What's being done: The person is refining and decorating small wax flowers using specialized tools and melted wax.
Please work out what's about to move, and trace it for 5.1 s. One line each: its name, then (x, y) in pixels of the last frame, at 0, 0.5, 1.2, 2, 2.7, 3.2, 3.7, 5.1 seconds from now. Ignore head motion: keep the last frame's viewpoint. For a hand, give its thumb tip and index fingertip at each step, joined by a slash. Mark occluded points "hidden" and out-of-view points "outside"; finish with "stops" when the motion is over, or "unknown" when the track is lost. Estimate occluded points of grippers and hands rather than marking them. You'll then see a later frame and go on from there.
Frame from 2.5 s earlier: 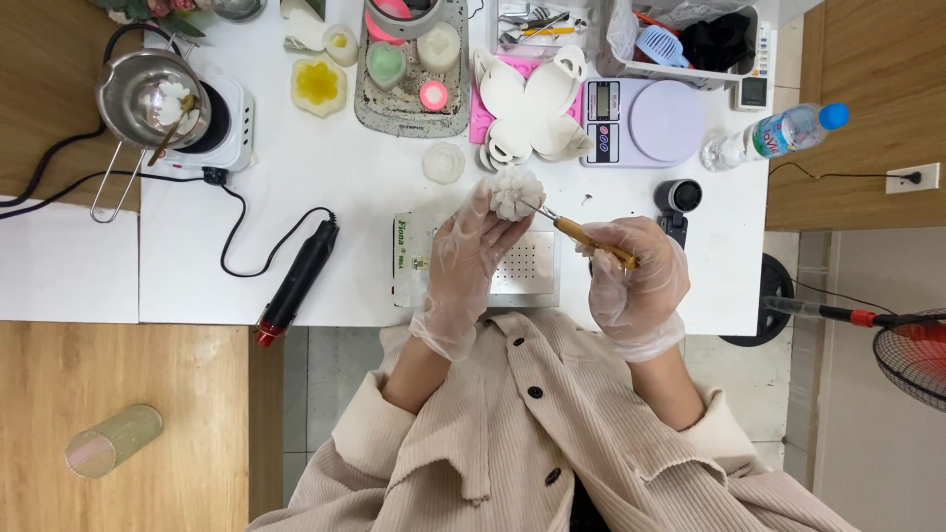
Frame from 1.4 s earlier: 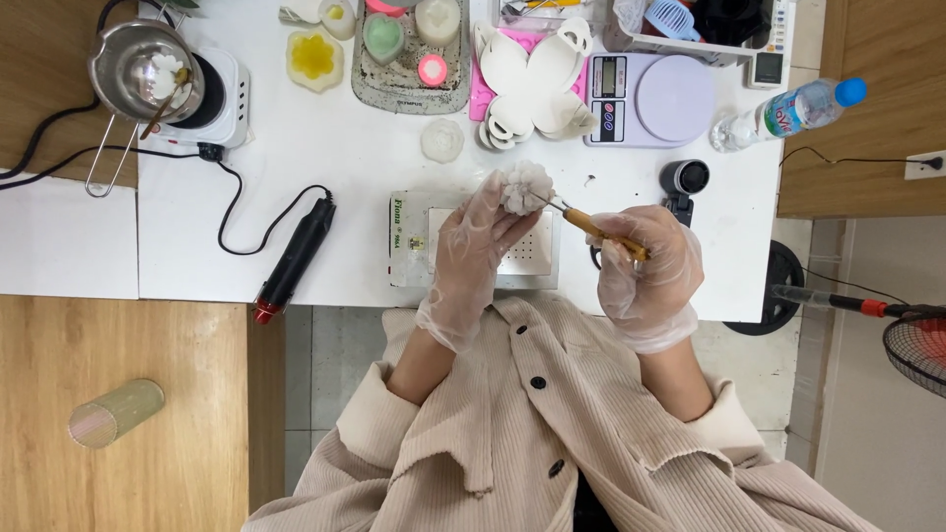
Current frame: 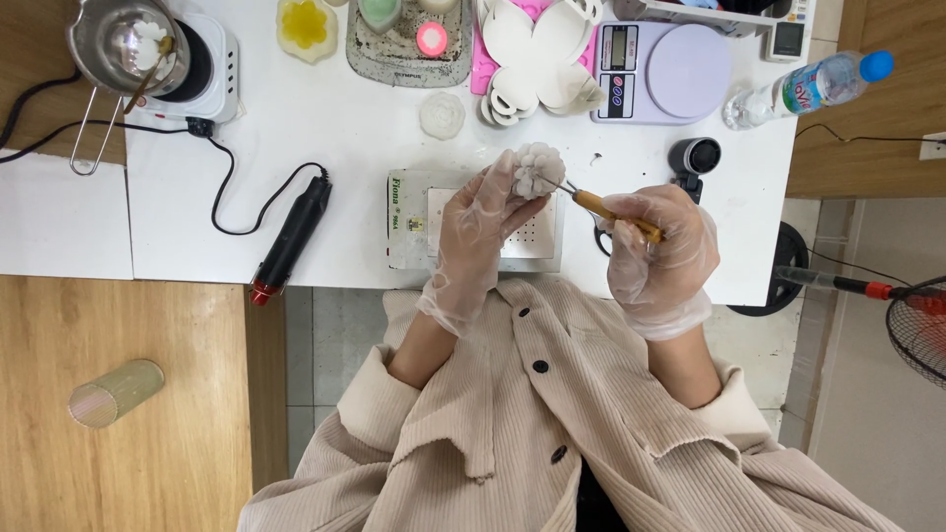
white wax flower: (538, 170) (537, 169) (536, 169) (539, 169) (519, 164) (486, 157) (490, 157) (495, 158)
wooden-handled needle tool: (596, 204) (597, 203) (596, 203) (597, 203) (573, 199) (556, 192) stops
left hand: (503, 163)/(523, 169) (503, 163)/(526, 164) (505, 162)/(529, 167) (505, 163)/(527, 167) (496, 162)/(515, 163) (464, 157)/(482, 145) stops
right hand: (618, 215)/(634, 203) (620, 211)/(635, 201) (621, 211)/(632, 201) (620, 210)/(632, 201) (570, 199)/(599, 203) (561, 214)/(571, 187) stops

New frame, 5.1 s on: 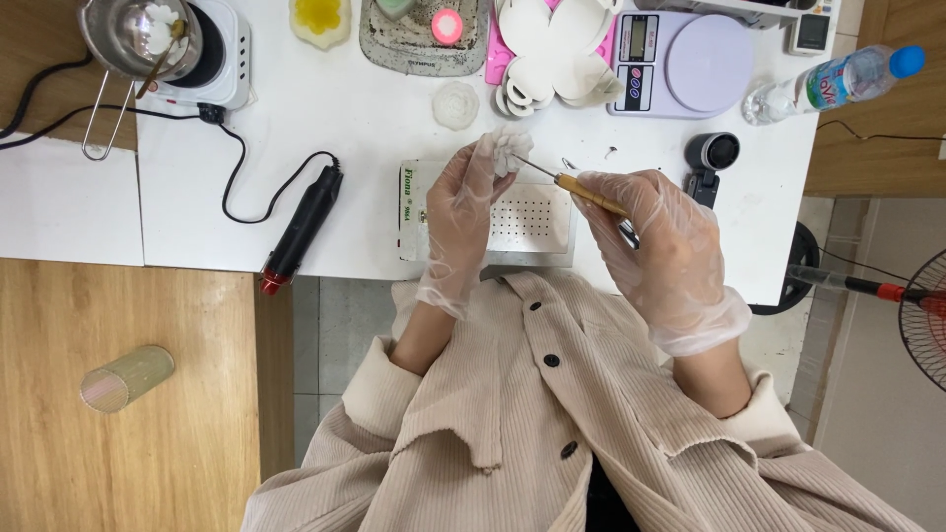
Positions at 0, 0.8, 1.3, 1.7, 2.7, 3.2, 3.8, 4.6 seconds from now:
right hand: (581, 205)/(594, 180) (582, 207)/(593, 179) (583, 205)/(592, 178) (583, 205)/(593, 181) (561, 210)/(560, 164) (564, 216)/(567, 183) stops

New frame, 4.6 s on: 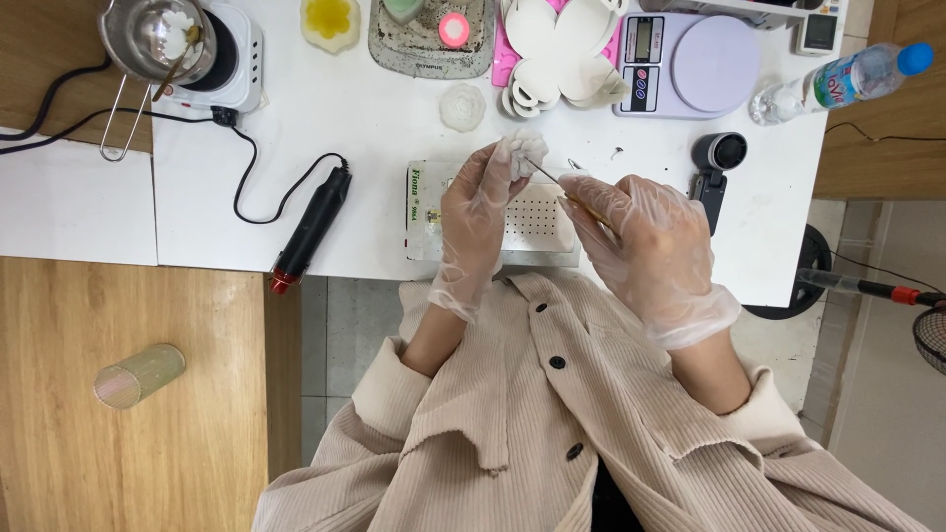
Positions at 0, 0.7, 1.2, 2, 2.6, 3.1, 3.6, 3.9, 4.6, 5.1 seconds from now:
white wax flower: (525, 151) (525, 152) (525, 152) (509, 160) (493, 149) (491, 151) (495, 154) (497, 156) (499, 157) (504, 158)
wooden-handled needle tool: (578, 198) (578, 198) (578, 198) (557, 188) (545, 182) (542, 183) (544, 185) (542, 188) (534, 190) (533, 191)
left hand: (498, 154)/(515, 145) (500, 153)/(517, 142) (502, 153)/(519, 144) (502, 162)/(509, 152) (486, 153)/(483, 135) (485, 158)/(484, 146) (486, 159)/(485, 147) (487, 163)/(489, 149) (491, 166)/(491, 150) (498, 168)/(498, 148)
right hand: (567, 213)/(572, 179) (568, 211)/(572, 177) (567, 209)/(571, 178) (548, 190)/(557, 178) (548, 199)/(567, 188) (544, 195)/(563, 198) (538, 192)/(557, 196) (533, 195)/(555, 199) (529, 193)/(553, 201) (522, 191)/(551, 204)

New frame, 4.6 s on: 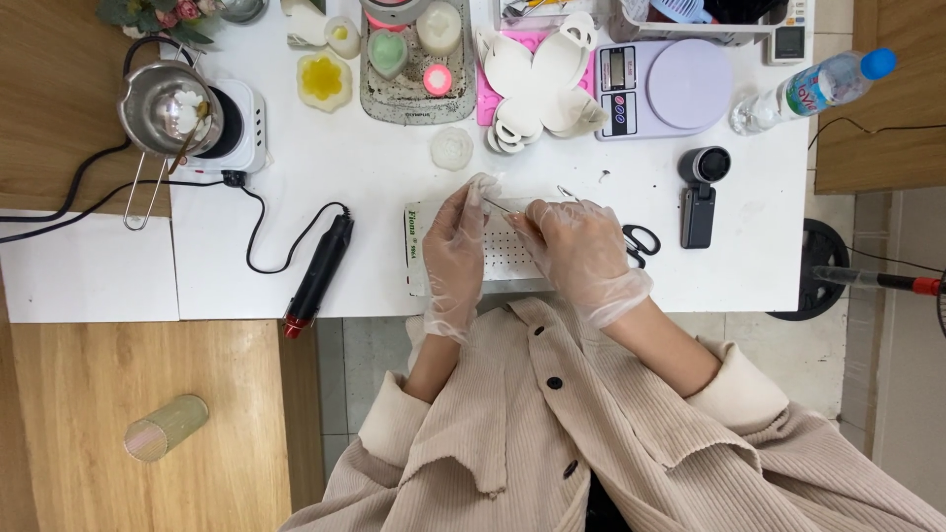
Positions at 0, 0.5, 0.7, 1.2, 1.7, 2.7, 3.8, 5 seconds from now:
white wax flower: (485, 189) (489, 190) (491, 190) (500, 204) (504, 212) (484, 206) (488, 221) hidden
wooden-handled needle tool: (519, 217) (517, 218) (519, 218) (542, 230) (517, 227) (554, 233) hidden hidden
left hand: (477, 199)/(478, 183) (483, 199)/(483, 181) (486, 199)/(486, 180) (474, 188)/(510, 162) (478, 193)/(526, 175) (486, 181)/(502, 173) (501, 242)/(478, 199) (549, 220)/(536, 182)
right hand: (514, 221)/(537, 225) (507, 219)/(536, 228) (506, 217)/(537, 228) (537, 238)/(535, 215) (517, 237)/(520, 213) (563, 243)/(562, 237) outside (608, 171)/(612, 166)

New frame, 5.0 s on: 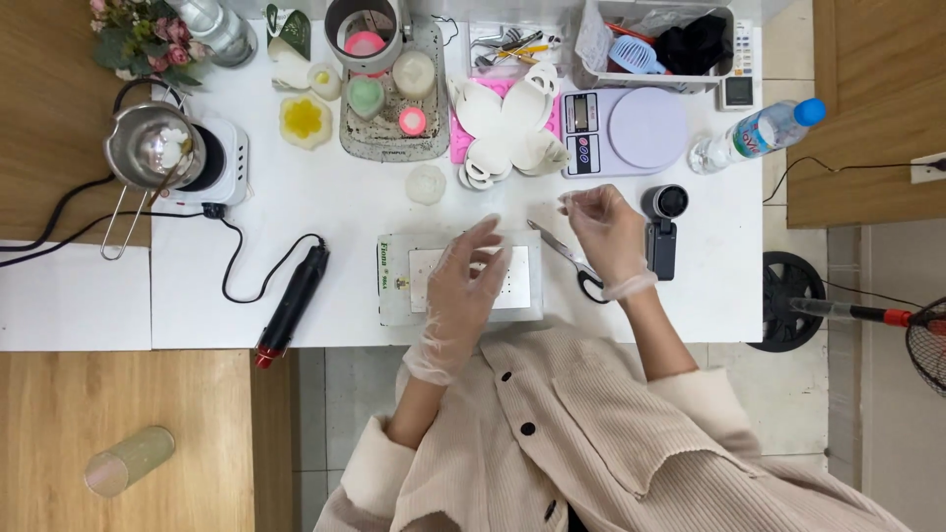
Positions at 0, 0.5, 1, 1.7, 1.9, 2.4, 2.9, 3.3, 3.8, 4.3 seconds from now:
thin candle wick: (562, 205) (542, 223) (529, 227) (571, 211) (559, 204) (543, 209) (557, 216) (558, 215) (553, 220) (561, 224)
left hand: (506, 255)/(495, 219) (548, 238)/(545, 207) (522, 222)/(525, 221) (559, 202)/(559, 218) (550, 200)/(536, 225) (544, 234)/(521, 189) (546, 232)/(541, 203) (528, 240)/(543, 202) (555, 246)/(546, 218) (542, 227)/(556, 237)
right hand: (572, 208)/(577, 204) (549, 236)/(565, 211) (534, 238)/(557, 210) (585, 213)/(591, 193) (573, 209)/(583, 188) (569, 205)/(567, 191) (575, 215)/(585, 195) (577, 209)/(584, 188) (577, 213)/(589, 192) (574, 225)/(589, 201)

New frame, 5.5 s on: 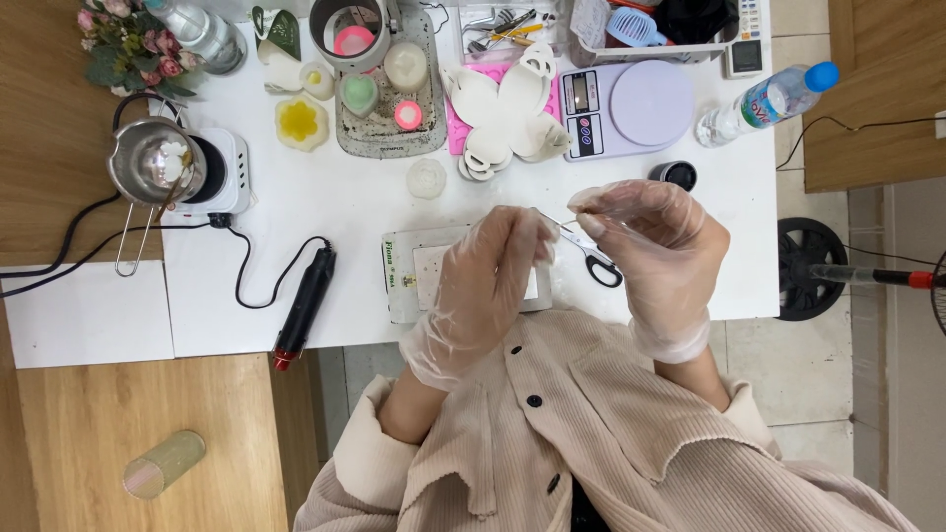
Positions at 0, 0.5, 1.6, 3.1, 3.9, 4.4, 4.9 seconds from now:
thin candle wick: (566, 223) (572, 216) (578, 224) (580, 232) (574, 247) (552, 259) (574, 257)
left hand: (535, 225)/(544, 236) (555, 240)/(554, 211) (570, 254)/(564, 207) (584, 257)/(571, 210) (562, 263)/(556, 249) (528, 275)/(526, 273) (570, 292)/(535, 256)
right hand: (587, 222)/(603, 200) (591, 218)/(606, 199) (597, 223)/(617, 196) (597, 231)/(613, 203) (590, 255)/(598, 226) (569, 268)/(570, 240) (597, 245)/(599, 224)

